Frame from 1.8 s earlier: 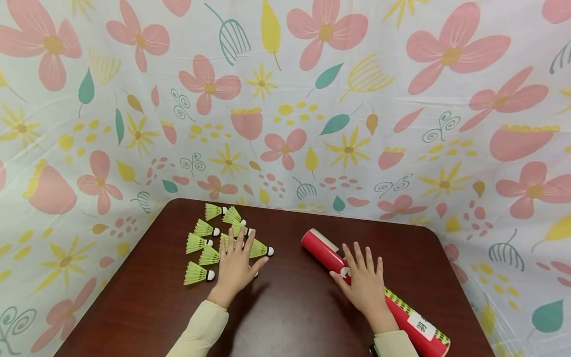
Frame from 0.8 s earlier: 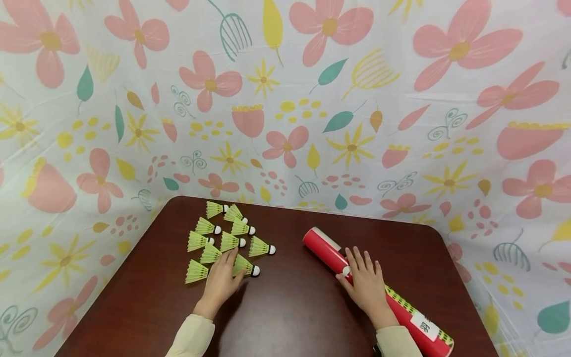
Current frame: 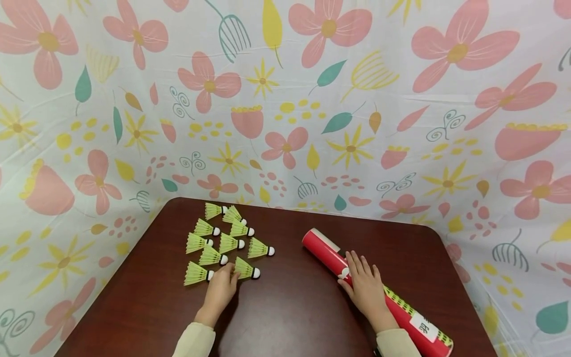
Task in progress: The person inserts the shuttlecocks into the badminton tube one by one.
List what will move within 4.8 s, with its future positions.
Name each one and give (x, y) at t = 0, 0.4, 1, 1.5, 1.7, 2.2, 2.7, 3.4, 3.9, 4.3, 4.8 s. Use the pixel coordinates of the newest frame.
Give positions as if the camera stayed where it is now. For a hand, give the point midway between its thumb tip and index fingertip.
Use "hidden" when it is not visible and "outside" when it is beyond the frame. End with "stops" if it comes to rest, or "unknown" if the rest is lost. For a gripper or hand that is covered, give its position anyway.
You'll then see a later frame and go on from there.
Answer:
red badminton tube: (375, 293) (375, 293) (374, 293) (373, 292) (373, 290) (370, 284) (363, 283) (356, 282) (353, 280) stops
yellow shuttlecock: (246, 270) (246, 270) (246, 267) (247, 265) (247, 261) (248, 251) (252, 234) (263, 231) (269, 234) (271, 236) (274, 237)
left hand: (248, 270) (248, 274) (248, 273) (248, 271) (249, 268) (249, 256) (253, 240) (263, 234) (271, 239) (276, 243) (281, 246)
right hand: (352, 268) (352, 269) (352, 269) (350, 269) (350, 267) (347, 266) (341, 268) (335, 269) stops

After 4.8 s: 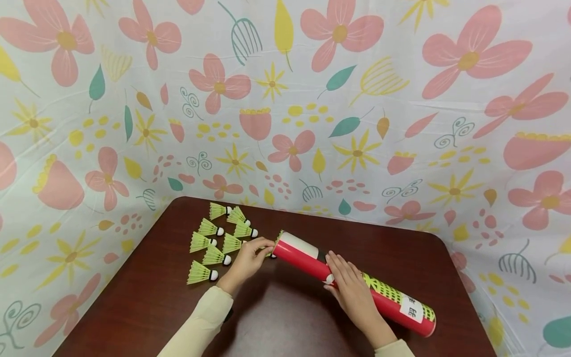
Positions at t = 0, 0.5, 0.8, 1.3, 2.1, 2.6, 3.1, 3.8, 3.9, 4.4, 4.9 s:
yellow shuttlecock: (269, 254) (269, 254) (269, 254) (269, 254) (263, 252) (260, 250) (260, 245) (265, 246) (267, 247) (274, 247) (275, 248)
left hand: (285, 248) (285, 249) (279, 245) (263, 241) (264, 250) (263, 250) (260, 246) (266, 248) (268, 248) (279, 251) (282, 254)

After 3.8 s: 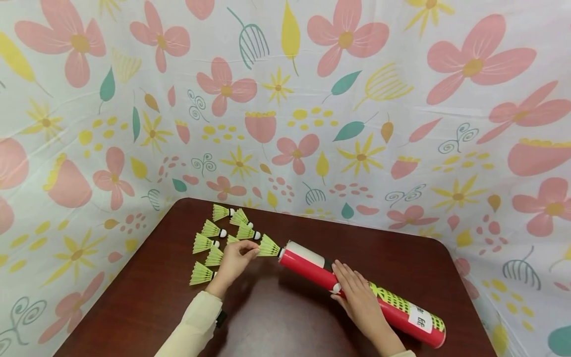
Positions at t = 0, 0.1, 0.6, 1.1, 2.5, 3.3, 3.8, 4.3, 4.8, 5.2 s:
yellow shuttlecock: (203, 274) (203, 274) (203, 274) (203, 274) (203, 274) (203, 274) (203, 274) (206, 274) (210, 273) (213, 268)
left hand: (269, 250) (271, 249) (282, 253) (285, 256) (275, 258) (225, 250) (201, 265) (205, 272) (209, 274) (211, 270)

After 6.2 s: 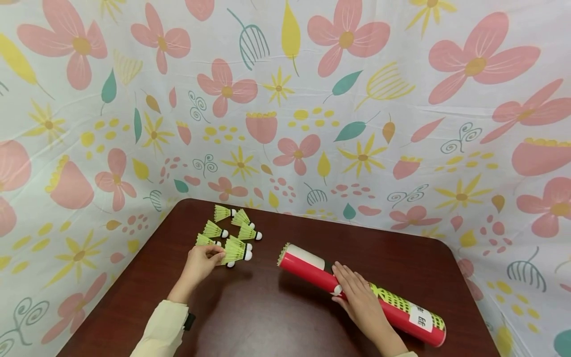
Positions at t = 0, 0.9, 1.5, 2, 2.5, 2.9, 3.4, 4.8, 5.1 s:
yellow shuttlecock: (236, 251) (262, 249) (270, 252) (273, 254) (274, 255) (275, 254) (276, 254) hidden hidden
left hand: (234, 254) (261, 249) (272, 254) (277, 258) (280, 259) (281, 259) (283, 261) (264, 255) (245, 245)

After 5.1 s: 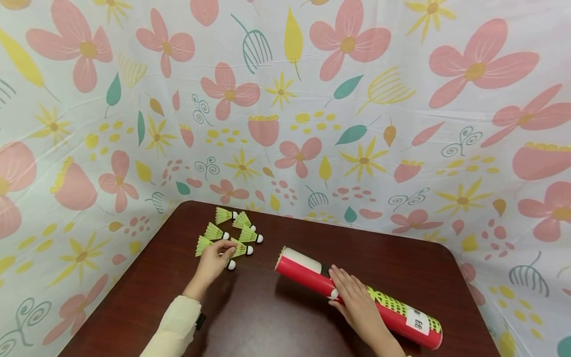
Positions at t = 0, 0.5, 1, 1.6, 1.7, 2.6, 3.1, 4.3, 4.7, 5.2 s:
yellow shuttlecock: (227, 263) (227, 263) (221, 262) (224, 265) (224, 264) (224, 256) (237, 252) (269, 255) (273, 259) (275, 259)
left hand: (246, 247) (223, 245) (222, 254) (223, 261) (223, 261) (222, 254) (235, 247) (270, 253) (276, 258) (280, 260)

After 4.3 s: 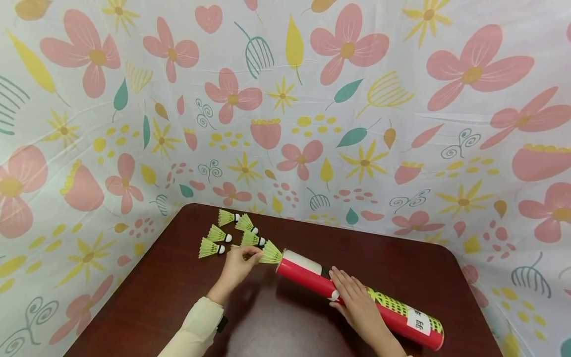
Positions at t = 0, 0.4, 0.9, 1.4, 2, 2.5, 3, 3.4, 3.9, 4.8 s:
left hand: (272, 254) (278, 259) (282, 261) (286, 265) (287, 267) (279, 263) (253, 249) (243, 249) (246, 254) (243, 258)

